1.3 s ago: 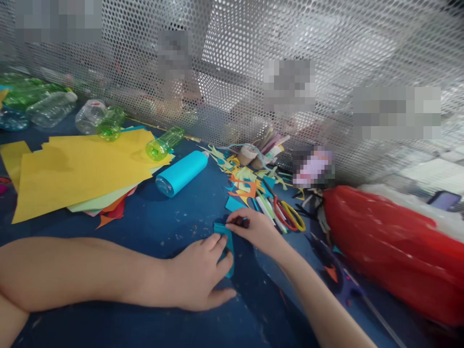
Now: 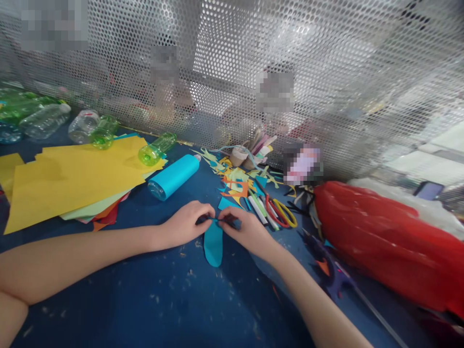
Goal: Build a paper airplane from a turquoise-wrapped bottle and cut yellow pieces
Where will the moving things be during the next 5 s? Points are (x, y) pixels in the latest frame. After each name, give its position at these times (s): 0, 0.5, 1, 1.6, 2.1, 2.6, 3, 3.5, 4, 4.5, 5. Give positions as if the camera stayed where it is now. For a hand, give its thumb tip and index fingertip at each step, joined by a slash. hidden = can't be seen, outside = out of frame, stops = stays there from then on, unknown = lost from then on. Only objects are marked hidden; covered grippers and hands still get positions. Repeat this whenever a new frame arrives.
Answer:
turquoise rounded paper wing: (213, 244) (214, 240) (217, 238) (216, 239) (216, 235) (216, 239) (217, 239) (214, 241) (213, 233) (212, 232) (211, 228)
left hand: (209, 220)/(213, 220) (212, 217)/(215, 218) (213, 217)/(218, 217) (214, 221)/(220, 223) (213, 216)/(217, 216) (213, 218)/(219, 217) (214, 216)/(216, 214) (212, 219)/(218, 215) (211, 213)/(215, 211) stops

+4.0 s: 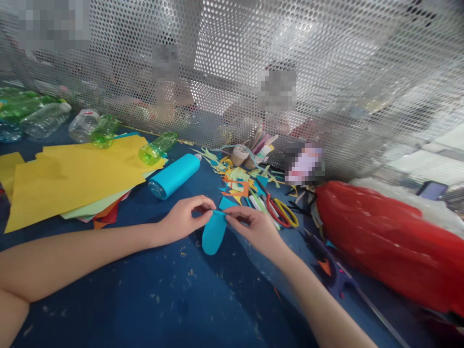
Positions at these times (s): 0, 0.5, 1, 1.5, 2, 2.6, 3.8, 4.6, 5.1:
turquoise rounded paper wing: (214, 233) (213, 232) (211, 228) (214, 229) (206, 230) (210, 223) (212, 223) (200, 219) (199, 217)
turquoise rounded paper wing: (228, 204) (228, 204) (228, 204) (228, 204) (228, 204) (228, 204) (228, 204) (233, 208) (237, 210)
left hand: (212, 212)/(216, 211) (213, 212)/(216, 211) (211, 210)/(215, 208) (213, 209)/(217, 207) (216, 212)/(217, 212) (215, 206)/(216, 205) (215, 205)/(214, 206) (203, 202)/(207, 198) (211, 213)/(219, 205)
right hand: (227, 216)/(222, 213) (226, 216)/(224, 215) (224, 219)/(222, 213) (231, 213)/(221, 208) (222, 219)/(217, 219) (228, 213)/(225, 213) (228, 211)/(227, 215) (235, 215)/(235, 213) (244, 205)/(243, 212)

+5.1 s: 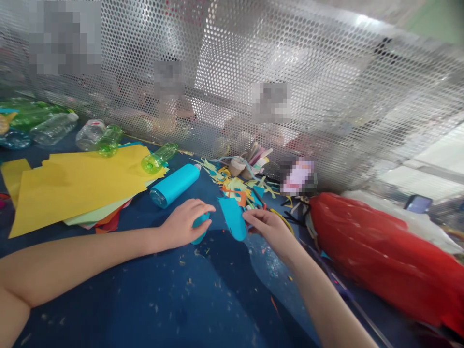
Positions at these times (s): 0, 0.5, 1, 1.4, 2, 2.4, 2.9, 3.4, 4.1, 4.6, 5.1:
turquoise rounded paper wing: (234, 218) (242, 236) (227, 264) (226, 262) (226, 263) (227, 263) (226, 264) (227, 264) (231, 258) (233, 262) (233, 262)
thin turquoise paper strip: hidden hidden hidden (244, 212) (223, 236) (241, 231) stops
dark purple hot glue gun: (332, 277) (332, 277) (332, 277) (332, 277) (332, 277) (332, 277) (328, 277) (336, 268) (269, 251) (253, 250) (252, 248)
left hand: (210, 221)/(217, 213) (212, 229)/(219, 222) (217, 248)/(222, 245) (223, 311)/(234, 278) (223, 307)/(227, 277) (223, 307)/(231, 273) (223, 306)/(232, 273) (223, 304)/(234, 273) (224, 307)/(233, 265) stops
right hand: (241, 215)/(240, 221) (247, 228)/(250, 234) (233, 231)/(239, 241) (248, 215)/(247, 216) (235, 240)/(233, 241) (253, 235)/(253, 236) (312, 276)/(336, 309) (329, 273)/(322, 266) (261, 255)/(260, 263) (241, 248)/(248, 278) (238, 248)/(251, 280)

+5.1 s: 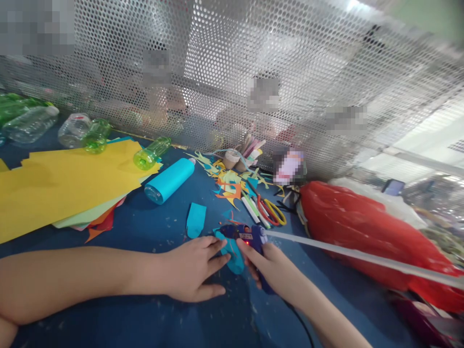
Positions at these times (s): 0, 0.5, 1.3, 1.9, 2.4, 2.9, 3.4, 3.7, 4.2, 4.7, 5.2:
thin turquoise paper strip: (235, 222) (235, 222) (235, 222) (235, 222) (235, 222) (235, 222) (235, 222) (235, 222) (230, 222) (220, 229) (220, 229)
dark purple hot glue gun: (251, 240) (252, 238) (248, 240) (260, 236) (295, 242) (319, 258) (318, 262) (319, 263) stops
right hand: (236, 239)/(249, 268) (236, 239)/(253, 269) (234, 241)/(253, 274) (243, 235)/(264, 268) (280, 236)/(278, 252) (308, 257)/(308, 254) (321, 256)/(344, 293) (258, 225)/(252, 224) (235, 224)/(233, 224) (226, 229)/(225, 234) (225, 230)/(223, 235)

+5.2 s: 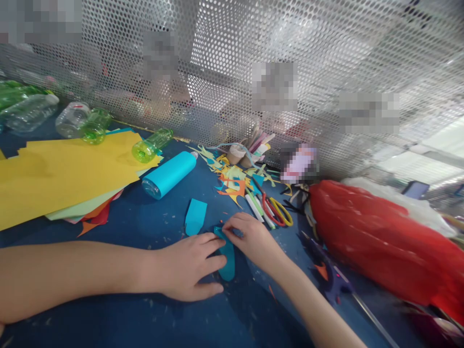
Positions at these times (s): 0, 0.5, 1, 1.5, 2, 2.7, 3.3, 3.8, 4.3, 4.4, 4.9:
turquoise rounded paper wing: (227, 254) (227, 255) (226, 254) (226, 254) (225, 255) (224, 249) (221, 234) stops
left hand: (222, 291)/(226, 262) (222, 291)/(226, 262) (221, 291)/(228, 261) (221, 290)/(228, 260) (225, 237)/(225, 235) (220, 228)/(224, 228) (227, 214)/(228, 211) (226, 212)/(226, 210) (224, 212)/(226, 208) stops
right hand: (226, 229)/(224, 234) (225, 230)/(221, 234) (232, 228)/(228, 227) (230, 229)/(226, 228) (231, 230)/(227, 230) (232, 232)/(231, 230) (235, 219)/(234, 213) (234, 220)/(232, 212) (236, 218)/(236, 212) (237, 218)/(235, 213) (234, 219)/(234, 215)

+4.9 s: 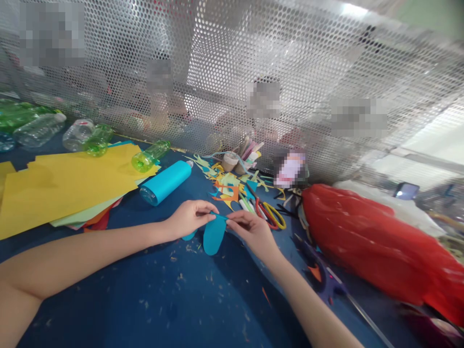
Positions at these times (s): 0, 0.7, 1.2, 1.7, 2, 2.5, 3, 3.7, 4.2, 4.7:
turquoise rounded paper wing: (214, 235) (215, 237) (214, 237) (214, 246) (214, 235) (213, 234) (214, 234) (216, 235) (216, 234) (214, 232)

